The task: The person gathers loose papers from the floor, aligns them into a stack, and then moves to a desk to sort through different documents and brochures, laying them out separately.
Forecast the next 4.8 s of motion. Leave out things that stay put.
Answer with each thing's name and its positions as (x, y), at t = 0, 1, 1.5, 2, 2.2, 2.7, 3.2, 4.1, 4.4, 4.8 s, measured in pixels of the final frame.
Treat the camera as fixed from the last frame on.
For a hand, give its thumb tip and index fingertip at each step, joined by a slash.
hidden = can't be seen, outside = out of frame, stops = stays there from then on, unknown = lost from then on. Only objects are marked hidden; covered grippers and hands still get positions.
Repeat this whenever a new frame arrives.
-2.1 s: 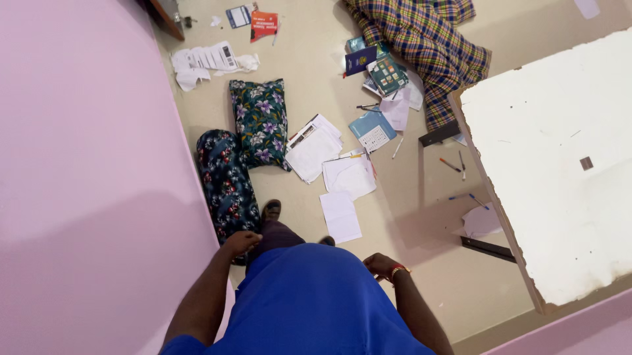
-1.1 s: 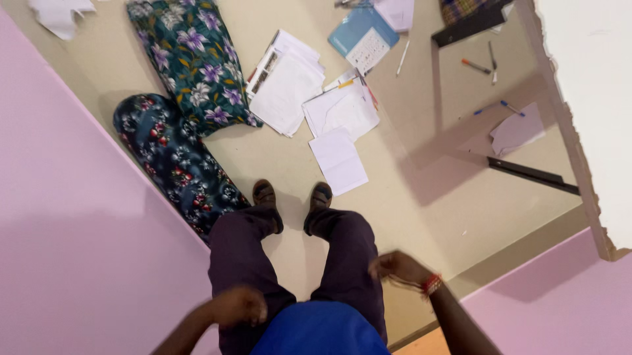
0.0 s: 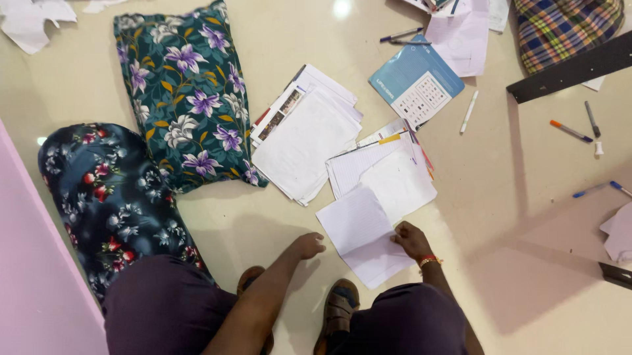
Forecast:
creased lined sheet: (365, 237) (310, 206) (312, 203) (293, 189) (293, 189) (293, 189) (293, 189) hidden hidden hidden
white sheet with blue mark: (399, 183) (395, 180) (384, 168) (342, 190) (322, 205) (310, 208) (307, 206) hidden hidden hidden
bundle of lined sheets: (355, 166) (355, 166) (355, 166) (355, 166) (355, 166) (355, 166) (392, 170) (308, 205) (278, 191) (278, 191)
orange and teal brochure: hidden hidden hidden hidden hidden hidden hidden (392, 168) (389, 173) (406, 174)
left hand: (327, 248)/(324, 237) (289, 218)/(286, 212) (294, 210)/(292, 204) (320, 207)/(313, 193) (301, 221)/(292, 203) (294, 223)/(286, 210) (306, 222)/(303, 211) (284, 226)/(270, 209) (299, 224)/(296, 211) (301, 215)/(300, 209)
right hand: (391, 237)/(396, 234) (369, 216)/(377, 197) (380, 202)/(375, 193) (340, 230)/(333, 215) (344, 228)/(342, 209) (346, 216)/(354, 191) (379, 202)/(377, 188) (366, 213)/(359, 201) (366, 215)/(370, 199) (389, 207)/(388, 195)

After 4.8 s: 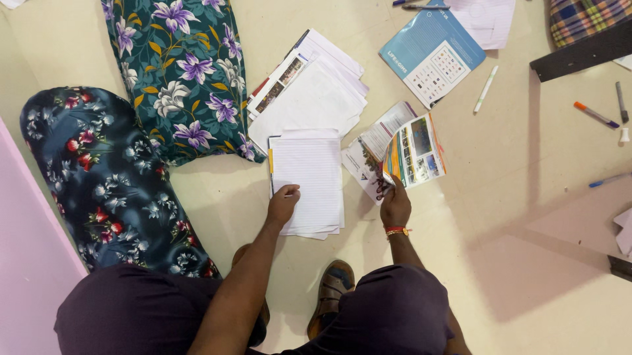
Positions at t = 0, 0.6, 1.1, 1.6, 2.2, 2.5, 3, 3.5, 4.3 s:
orange and teal brochure: (412, 153) (309, 183) (284, 182) (284, 182) (284, 182) hidden hidden hidden hidden
pink and white brochure: (373, 150) (373, 150) (373, 150) (386, 149) (315, 178) (309, 183) (313, 186) (323, 197) (346, 181)
left hand: (298, 193)/(298, 187) (287, 199)/(279, 188) (291, 209)/(289, 195) (288, 208)/(286, 195) (276, 194)/(263, 186) (279, 193)/(264, 183) (293, 195)/(282, 183) (298, 200)/(298, 182) (320, 186)/(319, 170)
right hand: (392, 188)/(391, 176) (331, 216)/(333, 198) (366, 190)/(377, 173) (370, 183)/(373, 172) (336, 217)/(328, 206) (343, 201)/(350, 185) (343, 203)/(355, 185) (345, 207)/(348, 196) (367, 197)/(371, 192)

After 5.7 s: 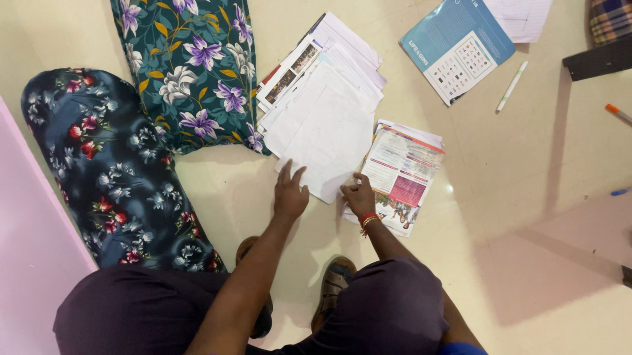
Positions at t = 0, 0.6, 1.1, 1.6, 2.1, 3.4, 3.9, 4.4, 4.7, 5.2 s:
plain white sheets: (324, 136) (332, 134) (333, 142) (348, 168) (404, 176) (404, 176) (404, 176) hidden hidden hidden
bundle of printed documents: hidden hidden hidden (323, 100) (333, 124) (320, 159) (329, 178) (399, 184) (393, 181) (399, 166)
paper stack with photo collage cover: (291, 72) (291, 72) (291, 72) (291, 72) (291, 72) (291, 72) (291, 72) (291, 72) (291, 72) (316, 87)
left hand: (308, 190)/(306, 169) (297, 157)/(292, 136) (309, 161)/(296, 137) (320, 180)/(321, 166) (327, 162)/(329, 149) (297, 168)/(286, 150) (303, 184)/(303, 164) (349, 194)/(347, 173) (346, 197)/(346, 175) (312, 145)/(311, 121)
right hand: (342, 187)/(355, 176) (343, 188)/(355, 171) (345, 188)/(357, 166) (363, 184)/(371, 177) (426, 194)/(449, 187) (340, 187)/(344, 174) (348, 191)/(351, 180) (414, 211)/(436, 204) (398, 208)/(423, 201) (361, 178)/(365, 162)

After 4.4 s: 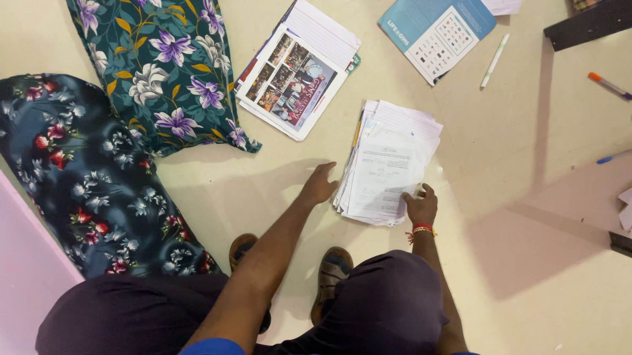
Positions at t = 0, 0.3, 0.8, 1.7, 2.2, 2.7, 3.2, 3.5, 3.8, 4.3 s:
bundle of printed documents: (387, 170) (380, 167) (384, 152) (384, 152) (384, 152) (384, 152) (384, 152) (384, 152) (384, 152) hidden
paper stack with photo collage cover: (295, 76) (295, 76) (289, 74) (287, 83) (275, 86) (284, 109) (289, 130) (277, 140) (275, 150) (386, 161)
left hand: (337, 184)/(333, 163) (334, 187)/(332, 165) (295, 137)/(292, 112) (272, 127)/(261, 103) (269, 133)/(240, 111) (270, 154)/(251, 136) (272, 164)/(257, 155) (269, 173)/(261, 161) (265, 181)/(257, 160) (335, 186)/(335, 170)
right hand: (404, 195)/(425, 186) (387, 193)/(412, 185) (347, 166)/(350, 150) (313, 161)/(326, 129) (318, 150)/(332, 124) (319, 145)/(322, 144) (320, 161)/(332, 144) (315, 173)/(324, 155) (317, 169)/(335, 148) (392, 188)/(402, 176)

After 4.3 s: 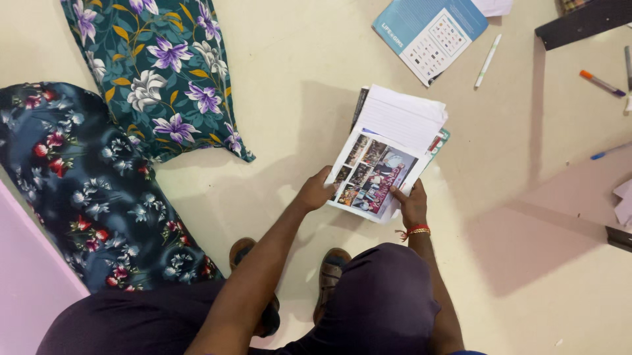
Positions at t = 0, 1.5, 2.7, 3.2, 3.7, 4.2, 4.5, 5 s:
paper stack with photo collage cover: (384, 163) (336, 174) (293, 166) outside hidden hidden hidden hidden
left hand: (334, 189)/(334, 173) (310, 185)/(300, 175) (267, 192)/(255, 167) outside unknown
right hand: (390, 189)/(400, 177) (352, 197)/(363, 176) (324, 181)/(335, 152) outside unknown

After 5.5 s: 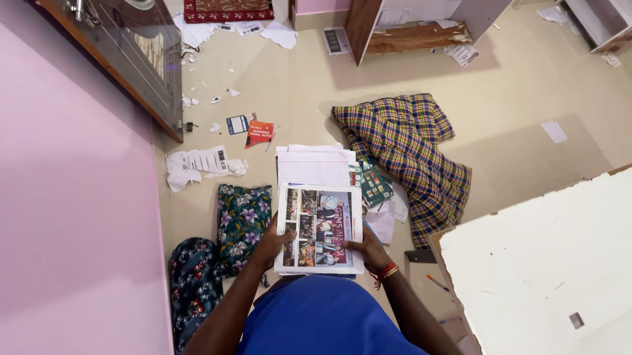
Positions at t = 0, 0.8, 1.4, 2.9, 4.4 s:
paper stack with photo collage cover: (318, 216) (313, 134) (333, 108) (282, 75) (310, 46)
left hand: (296, 234)/(285, 210) (294, 151)/(285, 135) (319, 125)/(307, 111) (263, 91)/(258, 79) (280, 52)/(287, 56)
right hand: (343, 244)/(346, 224) (336, 156)/(337, 142) (358, 125)/(357, 115) (304, 85)/(307, 83) (330, 53)/(332, 49)

